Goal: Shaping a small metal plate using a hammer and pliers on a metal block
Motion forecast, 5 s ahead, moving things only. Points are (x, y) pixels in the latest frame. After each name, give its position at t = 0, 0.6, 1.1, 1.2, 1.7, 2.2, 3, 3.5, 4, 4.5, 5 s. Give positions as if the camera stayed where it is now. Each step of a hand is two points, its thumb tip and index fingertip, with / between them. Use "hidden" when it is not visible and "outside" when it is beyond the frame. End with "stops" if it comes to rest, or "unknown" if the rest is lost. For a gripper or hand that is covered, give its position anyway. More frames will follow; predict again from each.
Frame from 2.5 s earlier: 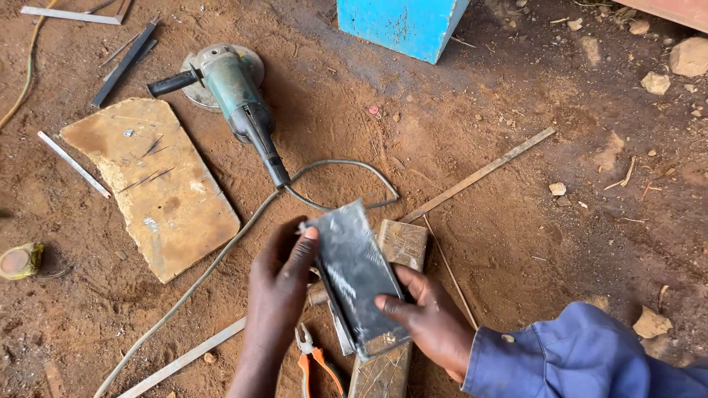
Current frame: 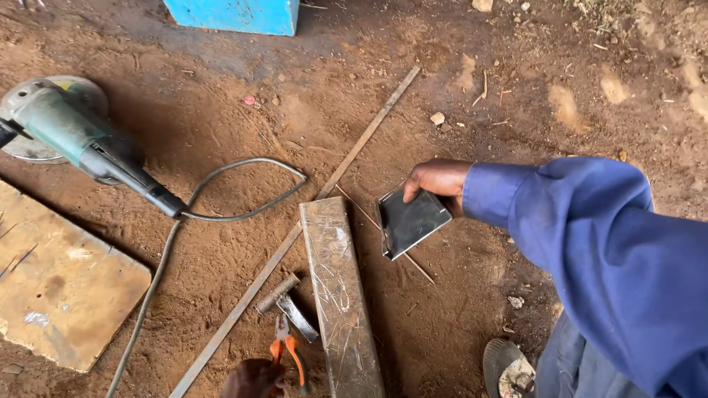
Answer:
small folded metal plate: (413, 219) (416, 229) (404, 237) (401, 237) (395, 229) (386, 228) (365, 228) (372, 213) (366, 217) (370, 217) (373, 220)
orange-handled pliers: (284, 345) (310, 304) (353, 313) (355, 313) (356, 307) (357, 305) (351, 312) (345, 303) (341, 304) (348, 303) (341, 306)
left hand: (286, 366)/(286, 377) (315, 355)/(290, 327) (357, 354)/(348, 341) (358, 351)/(358, 336) (355, 333)/(368, 306) (360, 328)/(368, 313) (366, 336)/(341, 349) (355, 326)/(354, 297) (352, 324)/(350, 319) (356, 319)/(341, 323) (351, 327)/(345, 324)
right hand: (408, 197)/(407, 195) (402, 205)/(411, 179) (385, 221)/(370, 204) (380, 221)/(364, 201) (375, 204)/(366, 202) (367, 200)/(370, 206) (346, 199)/(354, 205) (359, 183)/(370, 188) (353, 187)/(370, 192) (358, 188)/(375, 189) (359, 189)/(366, 190)

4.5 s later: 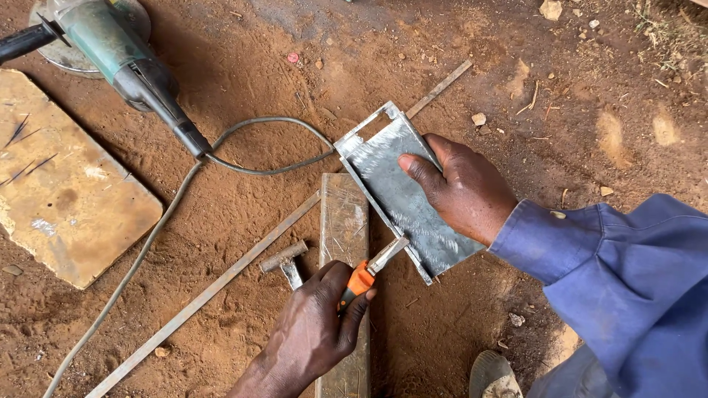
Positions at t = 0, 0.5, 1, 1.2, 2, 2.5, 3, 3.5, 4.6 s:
small folded metal plate: (407, 193) (409, 198) (407, 194) (404, 197) (404, 186) (421, 184) (411, 218) (404, 225) (397, 232)
orange-handled pliers: (365, 275) (361, 276) (368, 282) (365, 287) (360, 276) (335, 251) (338, 224) (326, 224) (316, 234)
left hand: (370, 293)/(352, 294) (369, 298)/(358, 296) (378, 306)/(359, 310) (376, 312)/(368, 310) (367, 299)/(365, 290) (341, 270)/(352, 268) (373, 262)/(341, 273) (367, 258)/(338, 279) (359, 267)/(325, 288)
right hand: (404, 160)/(418, 167) (403, 162)/(407, 167) (402, 159)/(408, 166) (397, 160)/(410, 178) (403, 152)/(406, 163) (434, 165)/(436, 163) (408, 202)/(401, 204) (401, 208)/(405, 211) (393, 212)/(394, 216)

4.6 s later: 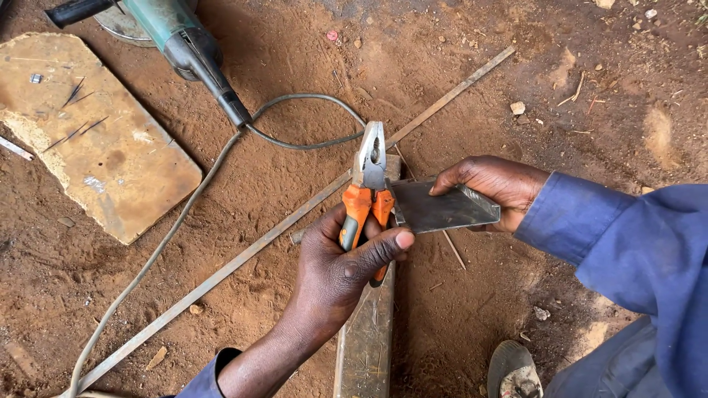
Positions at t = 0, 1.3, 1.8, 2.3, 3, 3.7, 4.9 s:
small folded metal plate: (442, 207) (420, 179) (435, 130) (449, 106) (444, 90) (433, 114) (411, 149)
orange-handled pliers: (368, 199) (313, 318) (300, 292) (278, 250) (410, 143) (395, 159) (397, 180)
left hand: (410, 234)/(374, 252) (306, 277)/(289, 288) unknown
right hand: (434, 190)/(434, 195) (432, 163)/(430, 150) (476, 84)/(457, 94) (478, 72)/(471, 64) (472, 77)/(451, 76) (434, 116)/(432, 102) (409, 161)/(407, 161)

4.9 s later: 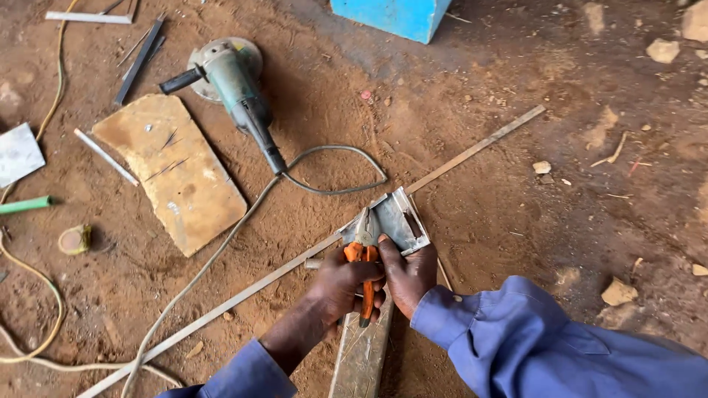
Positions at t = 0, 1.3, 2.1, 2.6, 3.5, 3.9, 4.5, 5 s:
small folded metal plate: (389, 226) (341, 250) (334, 248) (328, 249) (333, 237) (347, 221) (347, 225) (349, 235)
orange-handled pliers: (363, 256) (246, 275) (215, 280) (212, 280) (219, 286) (191, 268) (166, 269) (205, 267)
left hand: (383, 275)/(383, 265) (333, 278)/(336, 292) (322, 282)/(323, 299) (321, 288)/(319, 297) (327, 279)/(335, 288) (299, 247)/(317, 267) (279, 236)/(297, 258) (305, 261)/(280, 279)
right hand: (386, 235)/(385, 235) (341, 259)/(340, 261) (334, 256)/(332, 243) (328, 256)/(330, 249) (328, 250)/(332, 238) (369, 211)/(375, 204) (366, 216)/(375, 208) (353, 226)/(356, 222)

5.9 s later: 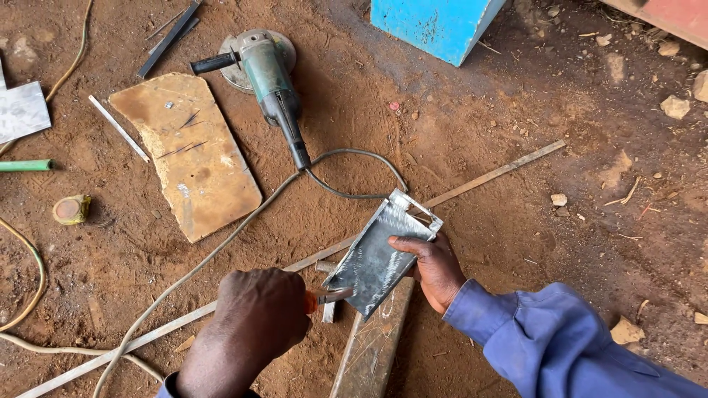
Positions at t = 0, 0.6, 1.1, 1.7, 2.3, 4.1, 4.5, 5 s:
small folded metal plate: (382, 254) (389, 258) (396, 247) (413, 254) (391, 240) (429, 325) (436, 316) (418, 309)
orange-handled pliers: (317, 300) (321, 301) (288, 277) stops
long rectangular metal block: (371, 337) (371, 337) (371, 337) (371, 337) (371, 337) (371, 337) (390, 322) (375, 355)
left hand: (299, 307)/(294, 317) (338, 281)/(309, 265) (398, 311)/(352, 229) (417, 283)/(380, 232) (336, 223)/(314, 209) (367, 395)/(368, 396) (408, 235)/(406, 212) (380, 295)/(378, 295)
right hand: (391, 243)/(395, 235) (394, 247)/(401, 228) (402, 241)/(386, 242) (394, 269)/(377, 222) (376, 280)/(386, 230) (400, 311)/(423, 296) (405, 309)/(427, 291) (390, 311)/(425, 291)

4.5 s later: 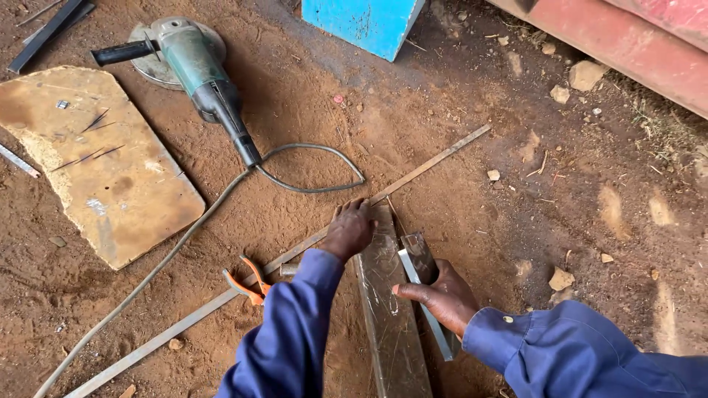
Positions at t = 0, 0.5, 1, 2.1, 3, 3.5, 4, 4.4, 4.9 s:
small folded metal plate: (426, 290) (404, 288) (345, 298) (337, 306) stops
small metal hammer: (289, 271) (289, 271) (299, 281) (283, 288) (316, 253) (318, 255) (281, 271) (307, 274) (309, 238)
long rectangular metal block: (389, 301) (389, 332) (338, 347) stops
left hand: (377, 221)/(371, 199) (360, 285)/(357, 286) (291, 290)/(292, 300) (289, 302)/(288, 308) (323, 269)/(310, 277) (323, 269)/(308, 278) (287, 279)/(281, 296) (310, 285)/(295, 301) (316, 247)/(303, 269)
right hand: (396, 289)/(411, 268) (379, 295)/(406, 271) (328, 330)/(364, 297) (318, 340)/(362, 298) (321, 337)/(360, 290) stops

